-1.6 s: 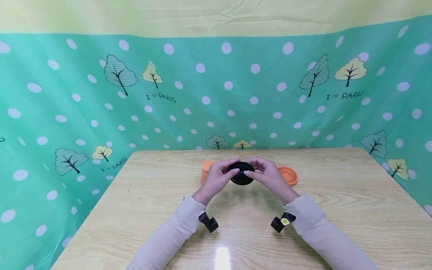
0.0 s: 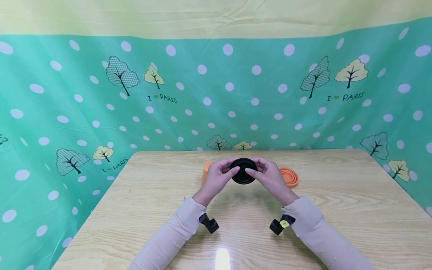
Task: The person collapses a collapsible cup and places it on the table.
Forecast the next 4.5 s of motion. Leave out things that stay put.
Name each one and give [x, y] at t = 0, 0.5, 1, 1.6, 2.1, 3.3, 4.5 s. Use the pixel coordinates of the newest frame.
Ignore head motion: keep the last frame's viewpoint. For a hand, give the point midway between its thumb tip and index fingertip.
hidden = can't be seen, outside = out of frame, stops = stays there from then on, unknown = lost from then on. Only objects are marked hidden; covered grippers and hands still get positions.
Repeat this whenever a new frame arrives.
left hand: [238, 165] [239, 166] [238, 168] [237, 171] [241, 176] [238, 172] [209, 164]

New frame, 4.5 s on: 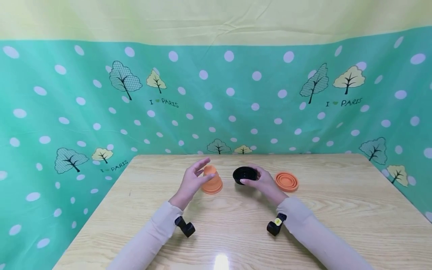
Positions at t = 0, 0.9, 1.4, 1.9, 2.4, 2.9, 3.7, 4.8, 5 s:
black collapsible cup: [245, 175] [249, 178] [249, 180] [249, 182] [251, 183] [251, 183] [253, 183] [258, 181] [258, 181]
orange collapsible cup: [211, 181] [211, 181] [217, 179] [216, 182] [218, 183] [218, 183] [233, 178] [250, 184] [251, 184]
left hand: [209, 167] [209, 169] [209, 170] [208, 171] [209, 172] [209, 173] [219, 169] [235, 178] [236, 178]
right hand: [242, 174] [243, 181] [243, 181] [243, 180] [244, 181] [244, 180] [247, 177] [250, 181] [251, 179]

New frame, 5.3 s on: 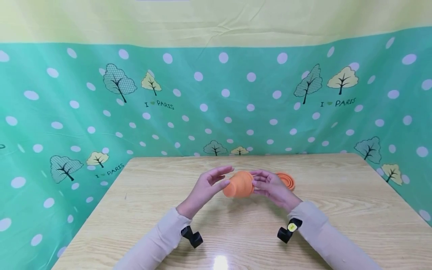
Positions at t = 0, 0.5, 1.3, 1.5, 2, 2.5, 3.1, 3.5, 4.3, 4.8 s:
orange collapsible cup: [239, 185] [238, 196] [240, 193] [239, 193] [238, 192] [241, 185] [243, 178] [241, 179] [239, 187] [237, 190]
left hand: [229, 175] [235, 179] [236, 181] [236, 180] [235, 180] [233, 173] [233, 171] [232, 170] [234, 175] [234, 177]
right hand: [248, 179] [245, 185] [243, 181] [241, 182] [240, 181] [242, 175] [247, 171] [246, 171] [238, 177] [234, 181]

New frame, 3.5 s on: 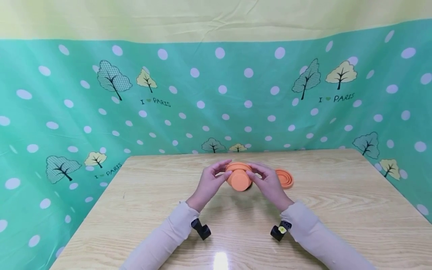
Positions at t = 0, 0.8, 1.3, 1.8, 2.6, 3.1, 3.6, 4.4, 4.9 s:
orange collapsible cup: [239, 177] [237, 185] [235, 188] [236, 181] [236, 181] [239, 181] [238, 187] [237, 181] [235, 182]
right hand: [244, 169] [236, 175] [232, 178] [238, 171] [239, 171] [242, 173] [234, 179] [239, 173] [239, 175]

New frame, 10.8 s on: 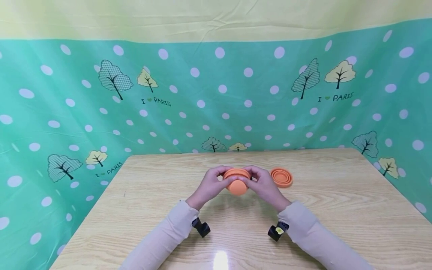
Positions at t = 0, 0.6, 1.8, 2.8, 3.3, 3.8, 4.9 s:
orange collapsible cup: [237, 181] [241, 173] [238, 181] [238, 174] [236, 176] [236, 180] [237, 172]
left hand: [235, 175] [232, 166] [234, 172] [232, 167] [231, 169] [233, 171] [230, 165]
right hand: [237, 177] [243, 168] [235, 178] [238, 173] [237, 174] [234, 176] [238, 169]

